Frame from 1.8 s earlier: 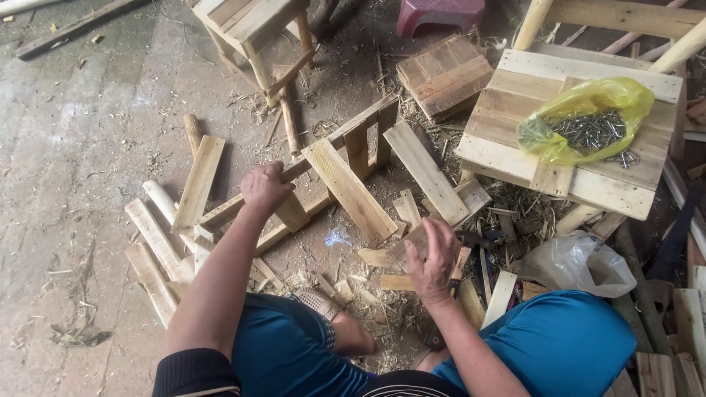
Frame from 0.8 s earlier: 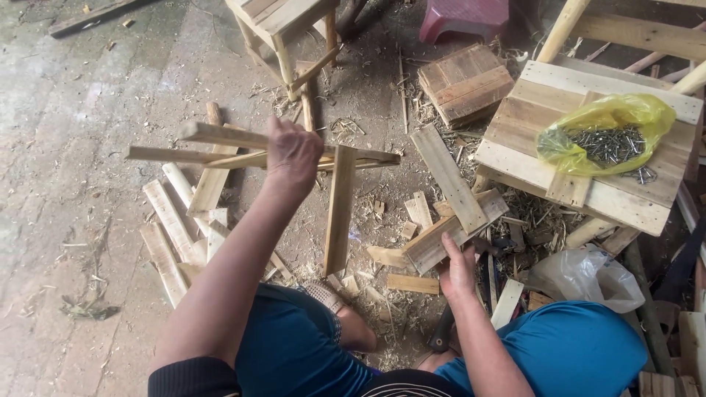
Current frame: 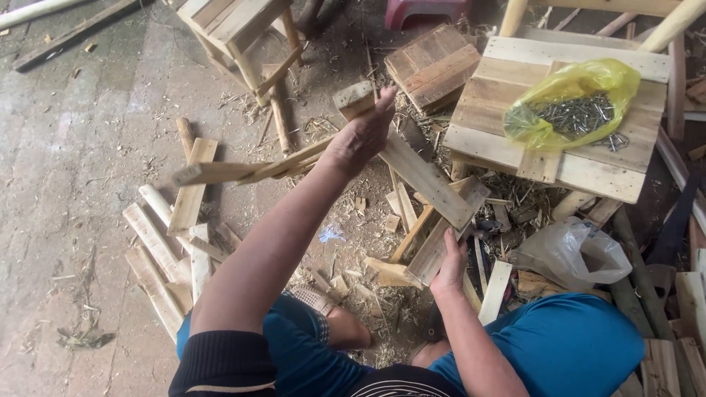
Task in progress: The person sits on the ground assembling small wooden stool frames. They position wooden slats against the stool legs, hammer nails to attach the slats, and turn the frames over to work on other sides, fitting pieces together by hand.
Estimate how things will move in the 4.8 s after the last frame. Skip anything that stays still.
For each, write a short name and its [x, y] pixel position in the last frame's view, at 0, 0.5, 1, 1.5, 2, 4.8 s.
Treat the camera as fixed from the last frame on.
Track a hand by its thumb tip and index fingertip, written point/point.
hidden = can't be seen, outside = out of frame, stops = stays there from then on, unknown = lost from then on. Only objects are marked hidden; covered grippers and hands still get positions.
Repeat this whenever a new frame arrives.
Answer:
ladder-like wooden chair back frame: [296, 162] [295, 147] [340, 136] [363, 147] [349, 150] [152, 325]
small wooden leg frame with protruding slat: [432, 226] [438, 225] [437, 223] [471, 246] [487, 262] [451, 131]
left hand: [359, 116]/[365, 108] [359, 116]/[396, 105] [335, 134]/[333, 111] [360, 127]/[346, 133] [347, 127]/[336, 131] [138, 370]/[142, 377]
right hand: [448, 226]/[454, 228] [447, 228]/[453, 228] [447, 225]/[452, 229] [496, 257]/[483, 250] [521, 287]/[506, 279] [521, 143]/[504, 77]

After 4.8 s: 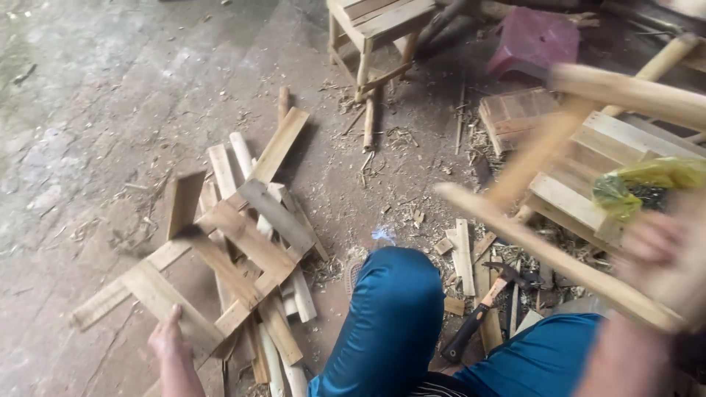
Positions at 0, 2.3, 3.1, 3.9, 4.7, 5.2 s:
ladder-like wooden chair back frame: [210, 270] [263, 231] stops
yellow plastic bag of nails: [645, 190] outside outside [588, 393] hidden hidden
wooden chair with wide slatted seat: [601, 182] [601, 182] [631, 206] [634, 218] [590, 199] [459, 140]
right hand: [699, 216]/[678, 159] outside outside outside [698, 253]/[683, 245] [549, 169]/[530, 174]

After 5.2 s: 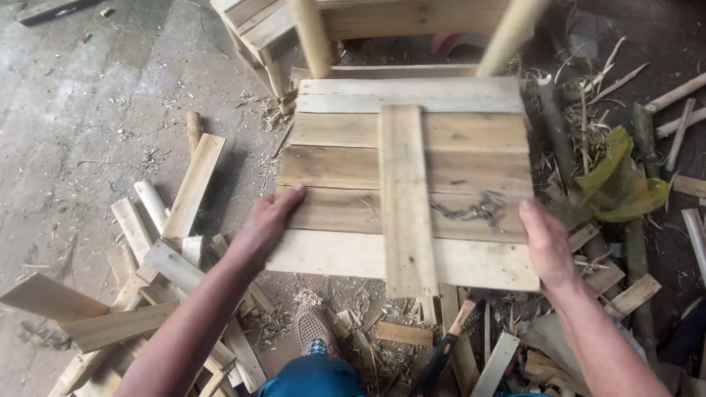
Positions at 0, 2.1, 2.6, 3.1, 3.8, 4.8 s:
small wooden leg frame with protruding slat: hidden [259, 243] [213, 297] [177, 338] [211, 301] [205, 307]
wooden chair with wide slatted seat: [406, 176] [363, 128] stops
left hand: [305, 190]/[307, 207] outside unknown
right hand: [525, 208]/[503, 202] [427, 280]/[410, 259] [432, 285]/[416, 279] [441, 284]/[429, 271] [412, 322]/[400, 302] [376, 306]/[369, 295]

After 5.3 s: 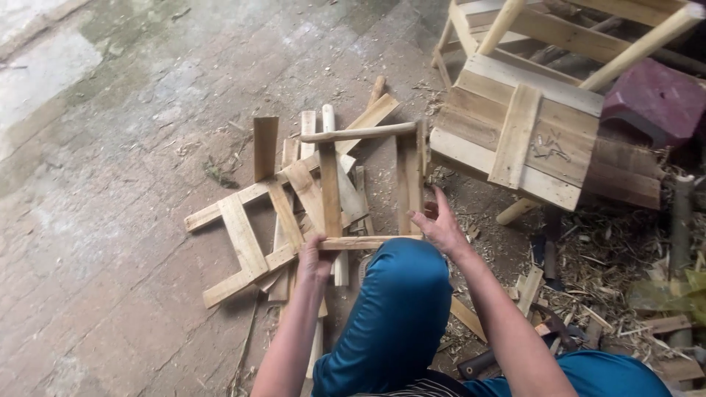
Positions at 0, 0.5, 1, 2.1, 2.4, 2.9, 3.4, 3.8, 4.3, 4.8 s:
small wooden leg frame with protruding slat: [375, 187] [450, 191] [510, 218] [454, 246] [446, 238] [420, 226] [426, 229] [428, 225] [431, 229] [452, 255]
left hand: [327, 234]/[317, 236] [367, 226]/[366, 232] [469, 215]/[446, 148] [499, 280]/[493, 271] [474, 257]/[473, 253] [433, 227]/[429, 229] [445, 236]/[442, 234] [450, 231]/[448, 227] [453, 239]/[454, 236] [464, 272]/[465, 268]
right hand: [409, 211]/[435, 186] [493, 218]/[511, 195] [545, 255]/[573, 226] [476, 288]/[497, 267] [521, 288]/[532, 274] [521, 292]/[526, 280] [495, 289]/[500, 277] [490, 292]/[493, 279] [489, 293]/[492, 280] [490, 289]/[485, 279]

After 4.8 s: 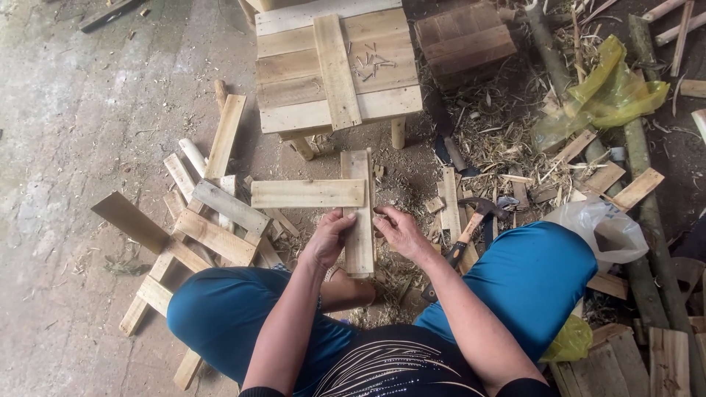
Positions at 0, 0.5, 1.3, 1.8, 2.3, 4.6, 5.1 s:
ladder-like wooden chair back frame: [188, 251] [188, 251] [188, 251] [188, 251] [199, 270] hidden [278, 171]
small wooden leg frame with protruding slat: [347, 204] [361, 188] [354, 196] [364, 186] [378, 183] [461, 190] [552, 172]
left hand: [354, 216]/[356, 211] [368, 206]/[368, 199] [364, 208]/[362, 206] [360, 230]/[351, 214] [200, 317]/[209, 319] unknown
right hand: [376, 218]/[375, 210] [380, 199]/[377, 194] [370, 207]/[369, 194] [386, 190]/[378, 190] [407, 177]/[393, 183] [468, 207]/[494, 170] [566, 200]/[593, 179]

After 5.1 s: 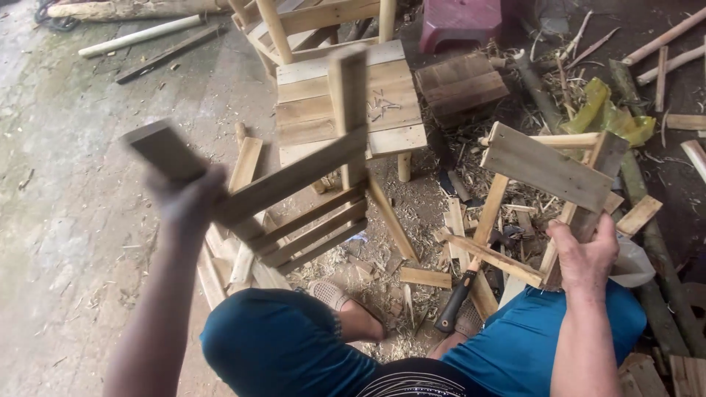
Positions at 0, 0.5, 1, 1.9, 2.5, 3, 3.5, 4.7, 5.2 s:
ladder-like wooden chair back frame: [303, 204] [347, 173] [329, 163] [297, 160] stops
small wooden leg frame with protruding slat: [541, 204] [545, 214] [515, 221] [474, 254] [354, 230] [319, 239] [327, 245] [344, 233] [362, 222]
left hand: [215, 170]/[195, 164] [308, 146]/[297, 135] [279, 122]/[249, 111] [252, 150]/[206, 121] [272, 182]/[268, 178] [293, 230]/[283, 211] [294, 247]/[288, 210] [294, 253]/[289, 210] [318, 243]/[311, 209]
right hand: [556, 227]/[576, 209] [560, 244]/[583, 227] [531, 243]/[552, 218] [505, 276]/[513, 218] [384, 244]/[367, 203] [350, 238]/[325, 211] [359, 245]/[330, 217] [374, 221]/[354, 201] [386, 222]/[376, 196]

